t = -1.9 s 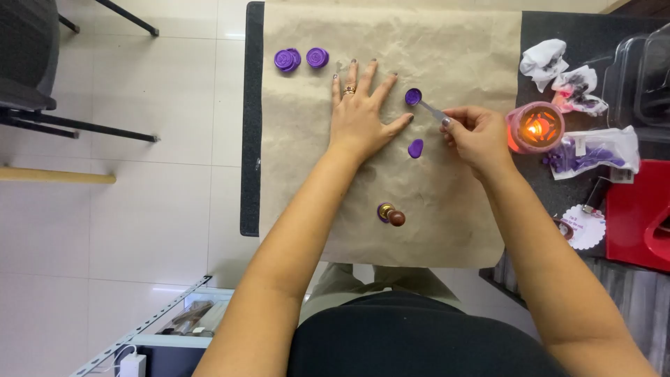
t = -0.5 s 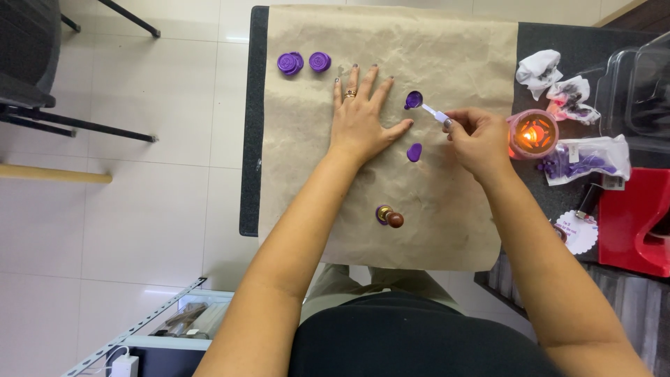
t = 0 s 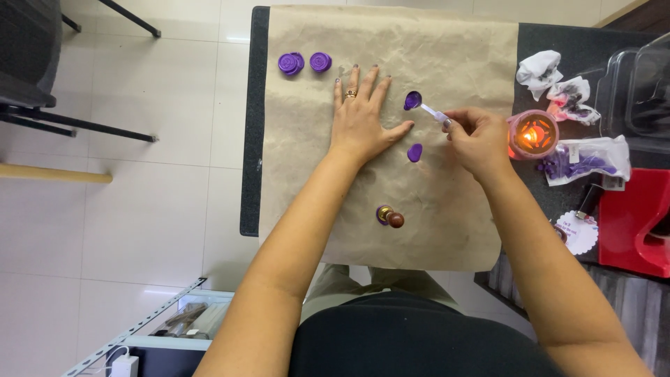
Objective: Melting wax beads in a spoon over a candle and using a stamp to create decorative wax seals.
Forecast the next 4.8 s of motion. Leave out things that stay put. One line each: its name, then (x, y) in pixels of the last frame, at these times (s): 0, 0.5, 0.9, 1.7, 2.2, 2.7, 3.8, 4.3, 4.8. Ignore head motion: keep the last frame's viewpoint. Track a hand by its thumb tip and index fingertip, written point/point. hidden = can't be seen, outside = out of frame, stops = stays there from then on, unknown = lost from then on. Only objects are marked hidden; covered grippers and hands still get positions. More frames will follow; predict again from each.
left hand: (412, 125)/(389, 78) (412, 125)/(389, 78) (413, 125)/(389, 77) (412, 128)/(388, 78) (413, 126)/(388, 78) (412, 127)/(388, 77) (380, 132)/(365, 98) (391, 154)/(408, 132) (412, 153)/(420, 127)

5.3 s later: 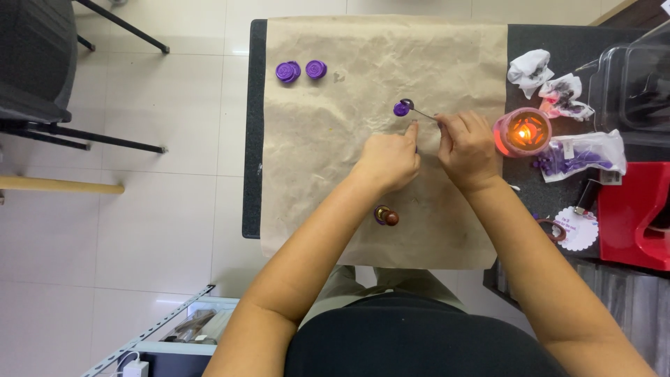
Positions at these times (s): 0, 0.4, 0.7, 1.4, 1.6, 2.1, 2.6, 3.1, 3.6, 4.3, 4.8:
metal melting spoon: (422, 113) (420, 113) (433, 106) (451, 100) (543, 106) (544, 151) stops
plastic bag of purple wax beads: (581, 155) (581, 155) (581, 155) (581, 155) (581, 155) (581, 155) (581, 155) (581, 155) (570, 158) (569, 166) (579, 160)
right hand: (442, 120)/(439, 119) (440, 122)/(435, 119) (448, 126)/(446, 118) (465, 131)/(465, 113) (543, 141)/(546, 120) (541, 174)/(550, 159) (537, 178)/(534, 163) (588, 177)/(577, 161) (577, 172)/(555, 142) (584, 166)/(570, 159) (591, 156)/(578, 147)

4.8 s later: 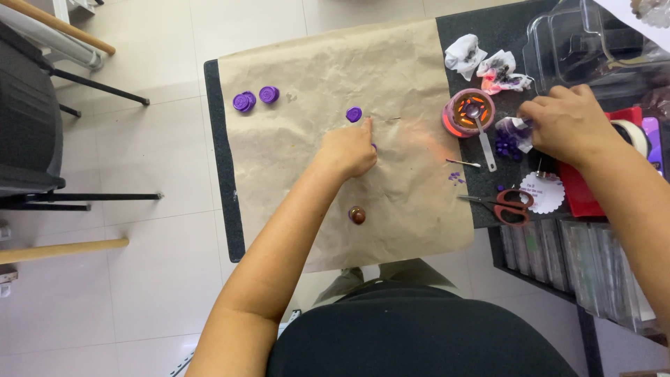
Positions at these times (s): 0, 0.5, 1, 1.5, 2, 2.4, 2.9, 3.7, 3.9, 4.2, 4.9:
plastic bag of purple wax beads: (518, 130) (522, 117) (527, 107) stops
left hand: (362, 147)/(368, 119) (361, 147)/(368, 119) (360, 149)/(369, 119) (361, 148)/(368, 120) (362, 148)/(368, 120) (362, 149)/(368, 119) (362, 150)/(368, 119) (307, 145)/(312, 116) (304, 183)/(310, 151) (320, 220)/(324, 188) (343, 223)/(330, 191)
right hand: (540, 122)/(528, 117) (548, 132)/(522, 113) (506, 159)/(505, 149) (477, 118)/(477, 107) (513, 163)/(516, 153) (524, 151)/(516, 145) (488, 114)/(483, 107) (484, 138)/(477, 132) (449, 155)/(440, 157) (390, 200)/(376, 197) (353, 220)/(349, 210)

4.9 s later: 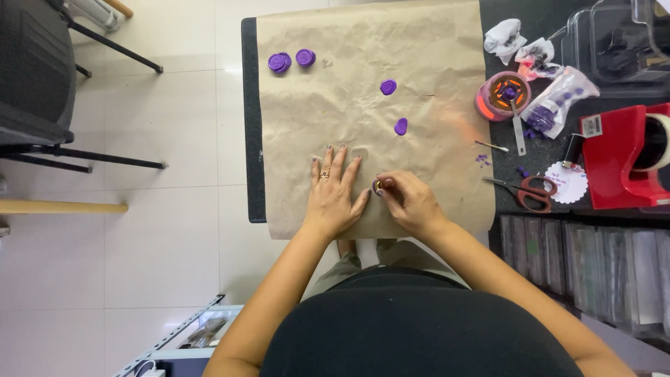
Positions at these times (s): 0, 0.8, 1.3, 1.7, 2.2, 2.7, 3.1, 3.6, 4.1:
brass stamp with wooden handle: (383, 184) (383, 186) (385, 186) (386, 185) (388, 185) (391, 183) (390, 184) (392, 180) (430, 154)
right hand: (379, 190)/(377, 179) (381, 188)/(381, 183) (382, 190)/(379, 184) (382, 191)/(379, 182) (383, 190)/(379, 180) (382, 187)/(380, 178) (383, 189)/(381, 179) (386, 184)/(384, 177) (425, 156)/(429, 151)

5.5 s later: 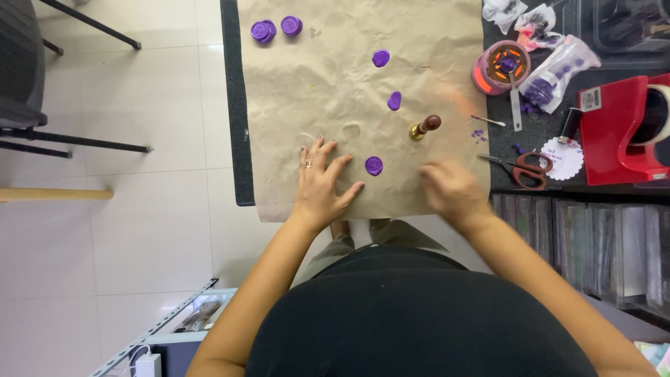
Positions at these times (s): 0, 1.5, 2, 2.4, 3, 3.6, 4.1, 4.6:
purple embossed wax seal: (374, 165) (374, 165) (374, 165) (371, 163) (374, 159) (371, 154) (370, 146) (366, 142)
red-handled scissors: (520, 168) (497, 157) (507, 145) stops
left hand: (363, 183)/(350, 159) (373, 210)/(375, 174) (370, 233)/(362, 222) (366, 190)/(354, 187) (377, 176)/(352, 169) (376, 174)/(354, 169) (375, 177)/(353, 173) (380, 207)/(372, 217)
right hand: (427, 178)/(422, 172) (505, 165)/(501, 153) (413, 175)/(405, 172) (380, 177)/(369, 159) (375, 171)/(367, 156) (372, 163)/(366, 153) (372, 147)/(379, 148) (376, 142)/(371, 141)

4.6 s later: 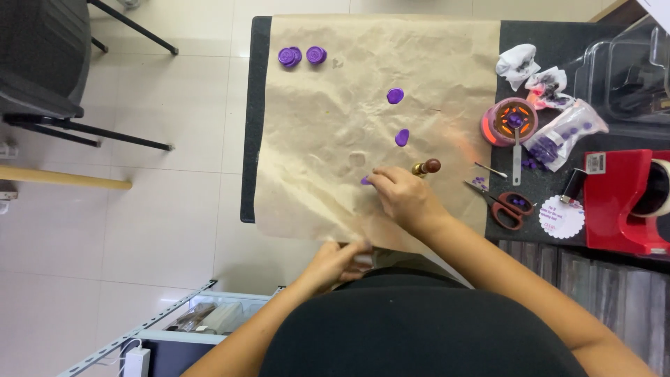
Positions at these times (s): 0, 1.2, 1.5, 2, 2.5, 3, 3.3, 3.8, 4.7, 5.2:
purple embossed wax seal: (366, 180) (299, 45) (309, 50) stops
cotton swab: (490, 170) (490, 170) (490, 170) (490, 170) (490, 170) (490, 170) (490, 170) (493, 163) (532, 119) (528, 118)
left hand: (373, 245)/(367, 250) (297, 41)/(298, 39) (280, 51)/(265, 35) (321, 57)/(314, 40) (382, 120)/(372, 106) (463, 229)/(466, 219) (464, 224)/(461, 214) (467, 225)/(462, 214) (530, 168)/(517, 165) (506, 165)/(517, 171)
right hand: (376, 181)/(372, 179) (402, 207)/(392, 201) (419, 212)/(409, 206) (423, 227)/(412, 218) (523, 198)/(521, 195) (508, 173)/(510, 180) (501, 172)/(501, 178) (505, 165)/(511, 168) (541, 118)/(543, 119) (537, 115)/(542, 118)

